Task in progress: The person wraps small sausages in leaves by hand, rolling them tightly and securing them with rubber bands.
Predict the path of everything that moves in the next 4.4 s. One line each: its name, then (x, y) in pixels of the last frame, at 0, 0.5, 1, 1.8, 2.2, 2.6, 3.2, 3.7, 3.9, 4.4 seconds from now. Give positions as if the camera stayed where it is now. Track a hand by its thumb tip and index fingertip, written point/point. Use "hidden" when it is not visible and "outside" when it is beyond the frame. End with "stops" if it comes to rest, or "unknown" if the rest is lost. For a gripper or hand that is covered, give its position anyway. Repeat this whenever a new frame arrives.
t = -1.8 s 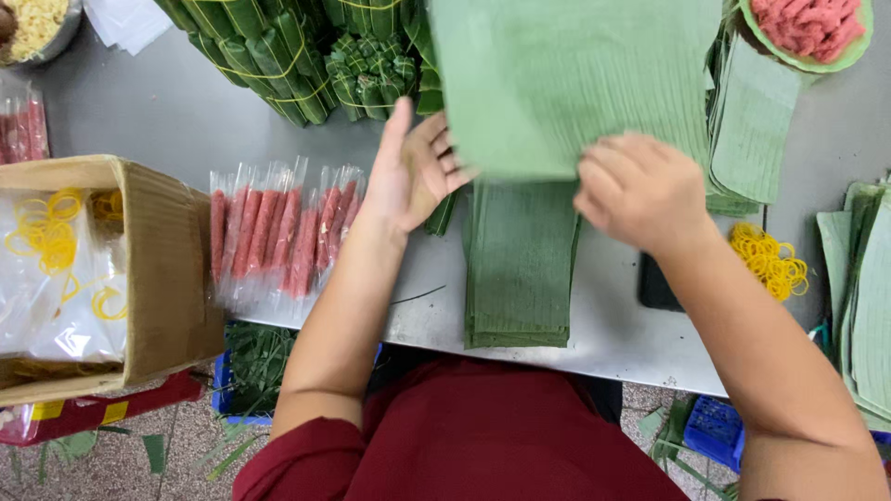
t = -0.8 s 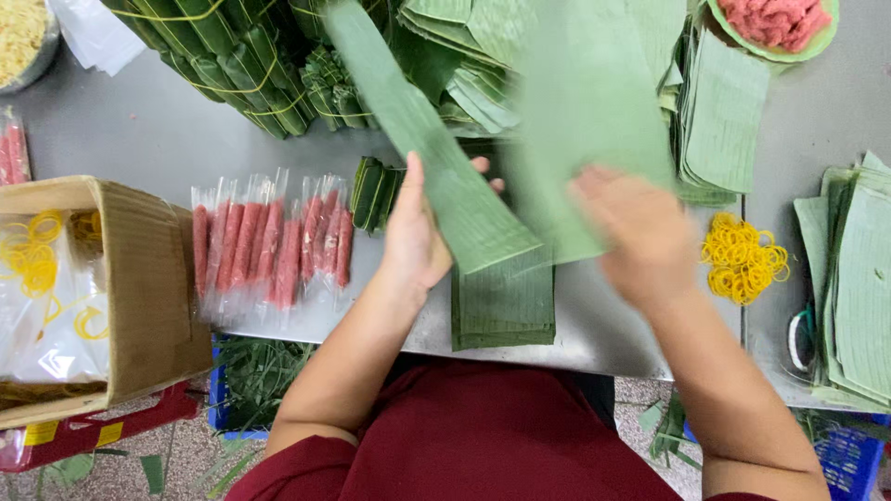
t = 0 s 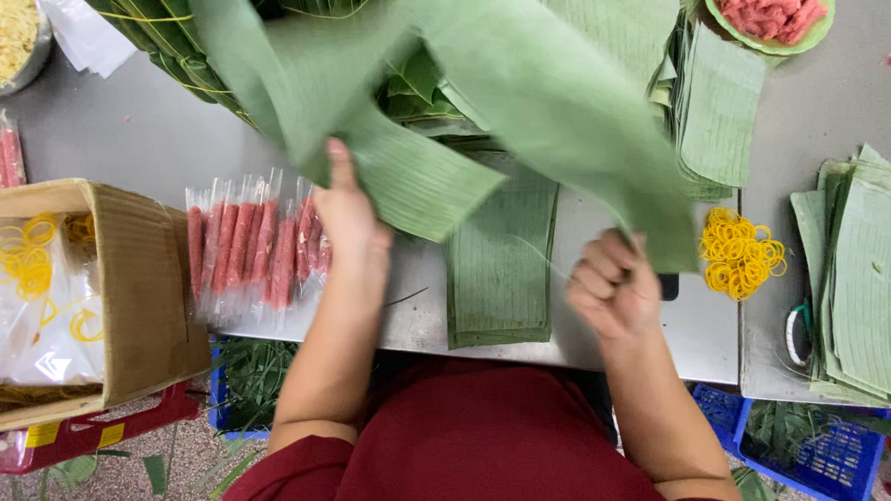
large pale banana leaf: (557, 104) (434, 139) (782, 220) (881, 286) stops
narrow pale banana leaf strip: (265, 84) (304, 92) (349, 102) (405, 140) (410, 177) (345, 43) (461, 103) (475, 96) (470, 98) (606, 209)
dark green banana leaf wrapper: hidden (573, 51) (573, 51) (573, 51) (582, 80) (492, 143) (526, 189) (506, 207) (512, 216) (530, 282)
left hand: (351, 144)/(356, 134) (448, 212)/(443, 188) (471, 216)/(472, 202) (452, 206)/(464, 168) (424, 200)/(454, 187) (439, 179)/(442, 159) (491, 222)/(501, 210) (494, 229)/(517, 224) (514, 262)/(526, 234) (512, 290)/(526, 287)
right hand: (633, 232)/(624, 268) (513, 274)/(524, 240) (828, 258)/(840, 249) (727, 140)/(743, 118) (605, 97)/(614, 69) (568, 212)/(568, 184) (548, 237)/(548, 219) (537, 246)/(549, 217) (526, 251)/(537, 214) (555, 254)/(543, 231)

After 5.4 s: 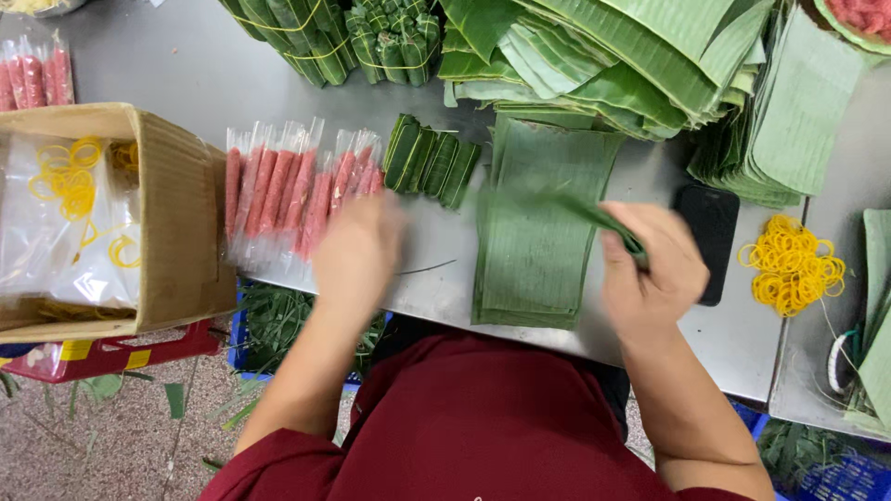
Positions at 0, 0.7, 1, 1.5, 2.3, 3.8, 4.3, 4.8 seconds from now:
narrow pale banana leaf strip: (536, 209) (572, 155) stops
dark green banana leaf wrapper: (606, 225) (536, 224) (548, 212) (546, 224) (546, 224) (543, 220) (552, 216) (549, 214)
pink sausage in plastic sleeve: hidden (324, 153) (515, 234) (528, 236) (528, 241) (538, 246) hidden hidden
left hand: (406, 223)/(397, 203) (344, 179)/(349, 161) (497, 215)/(514, 203) (513, 234)/(518, 217) (500, 239)/(509, 228) (526, 266)/(527, 240) (532, 244)/(534, 232) (527, 270)/(532, 249)
right hand: (586, 235)/(586, 215) (520, 262)/(518, 231) (553, 245)/(535, 224) (578, 247)/(556, 252) (573, 257)/(564, 250) (544, 269)/(552, 248) (551, 255)/(554, 230) (553, 235)/(551, 211)

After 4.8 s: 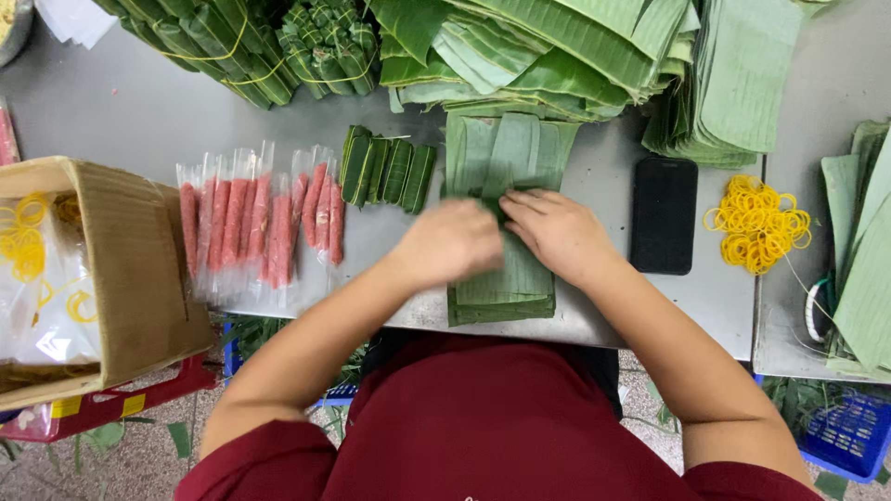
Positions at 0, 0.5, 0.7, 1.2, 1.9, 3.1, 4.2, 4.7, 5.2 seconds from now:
narrow pale banana leaf strip: (515, 150) (516, 184) (515, 176) (510, 176) hidden hidden hidden hidden hidden
dark green banana leaf wrapper: (501, 209) (509, 232) (498, 212) (509, 210) (496, 180) (511, 245) (526, 264) (565, 308) (566, 286)
left hand: (488, 267)/(489, 247) (497, 239)/(497, 229) (503, 213)/(495, 205) (498, 220)/(499, 204) (490, 197)/(488, 171) (513, 272)/(519, 194) (521, 322)/(528, 237) (537, 327)/(591, 265) (552, 334)/(574, 239)
right hand: (510, 229)/(504, 205) (516, 244)/(516, 226) (513, 243)/(515, 218) (512, 228)/(513, 204) (508, 199)/(507, 171) (507, 293)/(521, 222) (547, 275)/(539, 245) (587, 280)/(574, 272) (698, 238)/(706, 229)

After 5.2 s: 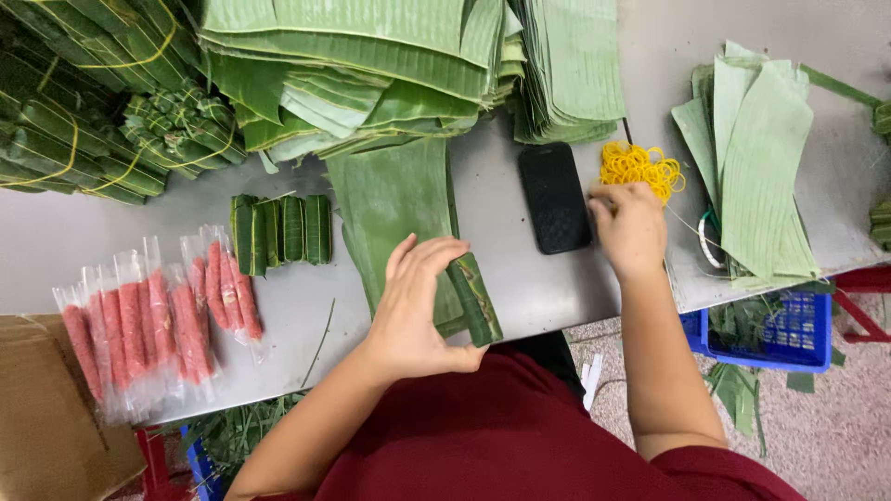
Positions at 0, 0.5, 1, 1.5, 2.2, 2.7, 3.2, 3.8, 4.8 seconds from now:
dark green banana leaf wrapper: (473, 296) (467, 288) (394, 298) (398, 284) (411, 282) (381, 338) (225, 247) (215, 254) (215, 254)
yellow rubber band: hidden (535, 216) (421, 276) (414, 319) (419, 283) (397, 343) hidden hidden hidden
large ribbed banana leaf: (348, 25) (348, 25) (348, 25) (348, 25) (348, 25) (348, 25) (330, 14) (331, 97) (349, 160)
left hand: (481, 344)/(464, 251) (472, 336)/(450, 241) (404, 366)/(402, 245) (402, 334)/(405, 234) (442, 316)/(367, 242) (388, 400)/(370, 286) (268, 307)/(273, 252) (259, 191)/(305, 187) (322, 204)/(342, 193)
right hand: (591, 201)/(595, 191) (543, 215)/(546, 208) (436, 273)/(427, 267) (423, 330)/(435, 325) (439, 307)/(404, 266) (412, 286)/(394, 291) (332, 52)/(326, 12) (401, 200)/(386, 165) (460, 245)/(450, 273)

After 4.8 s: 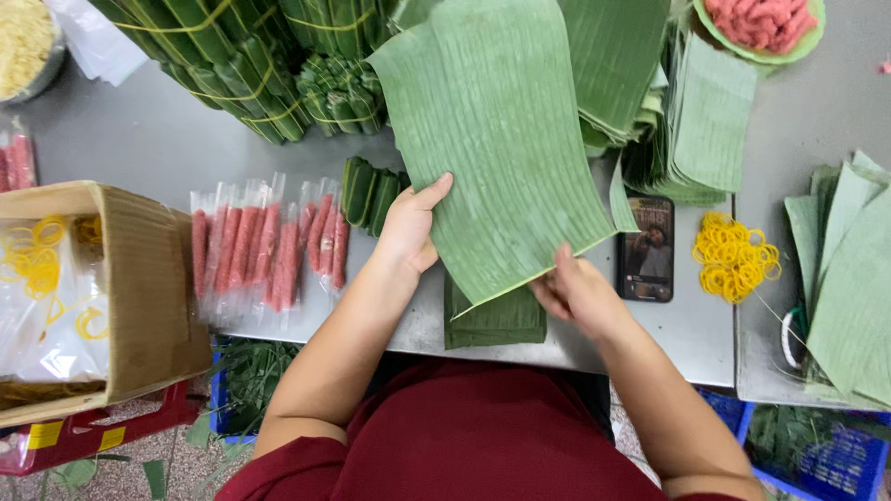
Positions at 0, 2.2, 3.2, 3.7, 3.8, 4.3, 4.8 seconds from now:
large ribbed banana leaf: (494, 146) (850, 291) stops
long banana leaf strip: hidden (412, 170) (261, 180) (138, 328) (146, 326) (375, 173) (427, 201)
broad green banana leaf: (613, 63) (613, 63) (613, 63) (520, 37) (520, 30) (680, 62) (517, 126)
left hand: (444, 178)/(461, 175) (430, 206)/(451, 169) (206, 196)/(222, 160) outside (2, 351)/(55, 276) (344, 153)/(401, 143) (451, 148)/(457, 138)
right hand: (554, 256)/(532, 279) (878, 360)/(888, 362) (735, 109)/(708, 128) (504, 98)/(529, 51) (517, 89)/(547, 38) (797, 15)/outside (596, 202)/(585, 187)

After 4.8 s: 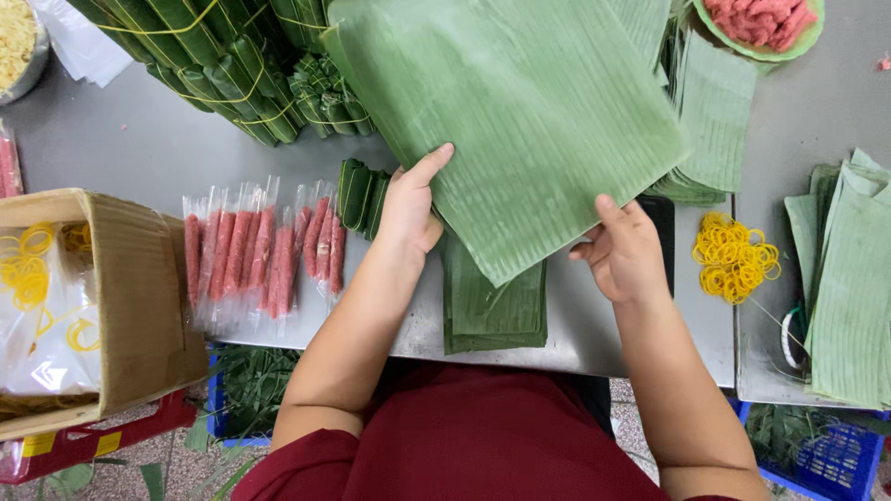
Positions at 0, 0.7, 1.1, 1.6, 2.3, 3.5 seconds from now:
long banana leaf strip: (425, 202) (490, 235) stops
broad green banana leaf: (515, 125) (377, 121) (369, 133) (448, 135) (403, 126) (152, 135)
left hand: (448, 148)/(454, 138) (341, 132)/(333, 118) (291, 147)/(297, 130) (383, 178)/(395, 155) (365, 164)/(351, 140) (233, 165)/(228, 126)
right hand: (595, 200)/(583, 185) (647, 261)/(625, 277) (671, 220)/(651, 210) (516, 273)/(504, 260) (669, 243)/(651, 273) (705, 235)/(690, 256)

